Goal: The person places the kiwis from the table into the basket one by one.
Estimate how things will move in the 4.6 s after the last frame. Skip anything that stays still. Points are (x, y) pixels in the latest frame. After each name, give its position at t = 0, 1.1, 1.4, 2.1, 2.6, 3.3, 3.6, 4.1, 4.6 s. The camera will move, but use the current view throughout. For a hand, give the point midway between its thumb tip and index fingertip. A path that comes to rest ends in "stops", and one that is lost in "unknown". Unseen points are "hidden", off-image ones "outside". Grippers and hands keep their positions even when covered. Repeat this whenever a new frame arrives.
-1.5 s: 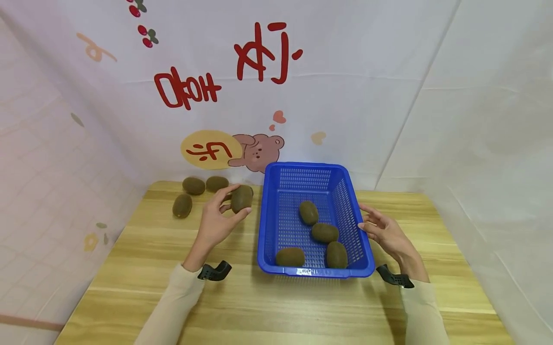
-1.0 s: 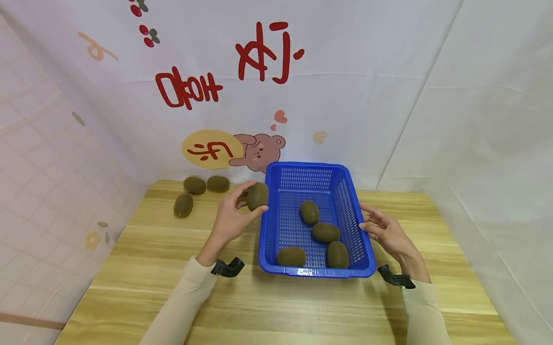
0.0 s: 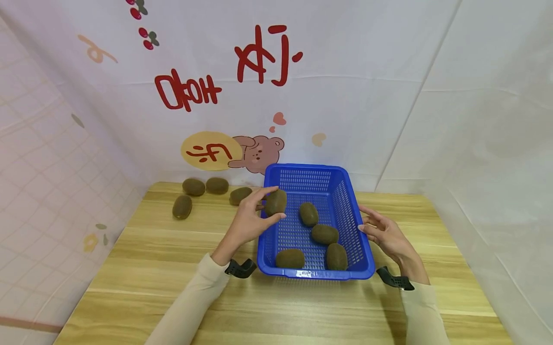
brown kiwi: (276, 202) (291, 199) stops
brown kiwi: (181, 207) (181, 207) (181, 207) (181, 207) (181, 207) (183, 206) (183, 206) (188, 201) (201, 200)
left hand: (282, 203) (240, 192) (231, 192) (209, 195) (197, 197) (186, 204) (187, 203) (192, 199) (205, 198)

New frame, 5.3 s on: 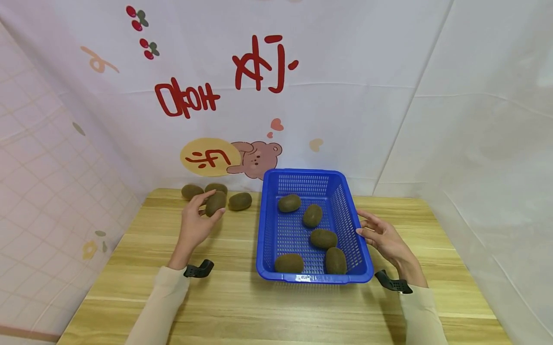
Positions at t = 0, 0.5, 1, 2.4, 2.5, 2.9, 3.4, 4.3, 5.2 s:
brown kiwi: (215, 203) (228, 200) (246, 201) (315, 251) stops
left hand: (220, 201) (233, 198) (251, 200) (268, 201) (265, 199) (257, 196) (249, 196) (245, 197) (243, 198)

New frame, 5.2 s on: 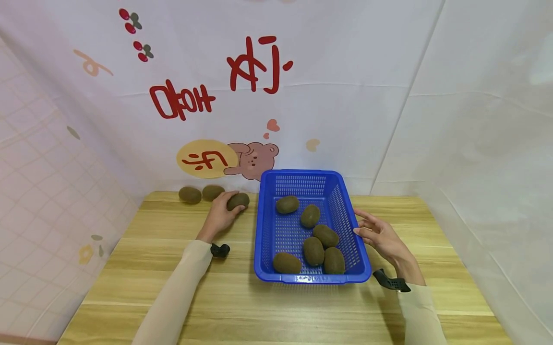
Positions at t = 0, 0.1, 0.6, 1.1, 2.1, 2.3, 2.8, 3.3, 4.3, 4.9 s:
brown kiwi: (238, 202) (237, 202) (238, 202) (240, 200) (260, 202) (265, 204) (275, 209) (298, 231) stops
left hand: (241, 200) (241, 199) (242, 199) (243, 199) (264, 201) (270, 203) (280, 209) (273, 205) (246, 195) (221, 191)

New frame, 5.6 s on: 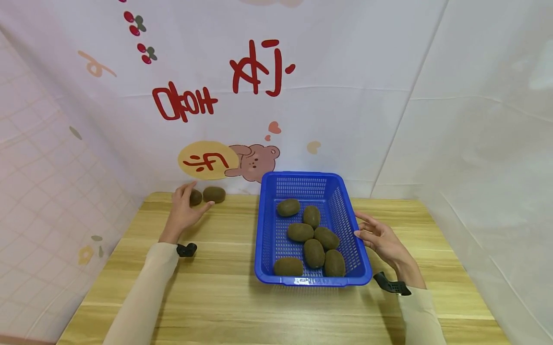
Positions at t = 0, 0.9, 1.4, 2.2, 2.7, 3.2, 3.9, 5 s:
brown kiwi: (194, 196) (194, 196) (192, 197) (197, 198) (201, 199) (211, 200) (230, 203) (262, 209)
left hand: (202, 192) (197, 194) (194, 194) (199, 194) (206, 197) (214, 199) (234, 202) (268, 209)

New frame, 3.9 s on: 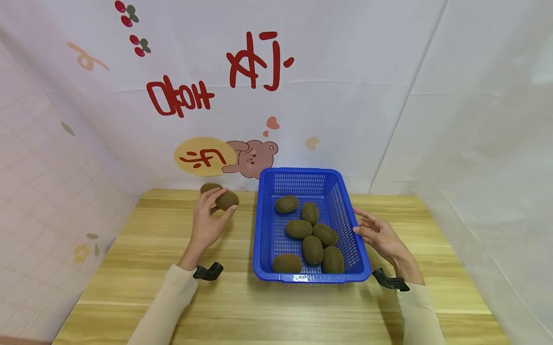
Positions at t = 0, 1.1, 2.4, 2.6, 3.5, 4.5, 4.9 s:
brown kiwi: (227, 200) (260, 206) (278, 226) stops
left hand: (231, 199) (267, 207) (265, 202) (257, 197) (225, 190) (217, 189) (216, 188)

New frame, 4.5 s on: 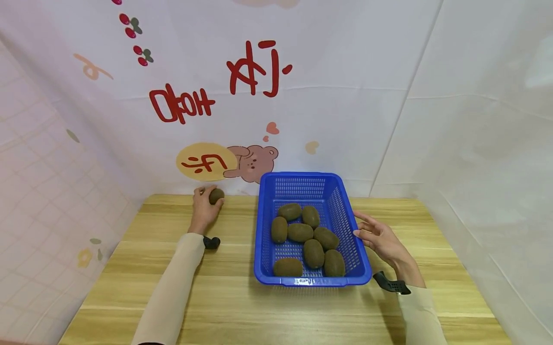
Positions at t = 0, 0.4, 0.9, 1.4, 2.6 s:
brown kiwi: (216, 196) (215, 196) (216, 194) (220, 194) (234, 201)
left hand: (219, 193) (217, 192) (219, 191) (224, 192) (238, 201)

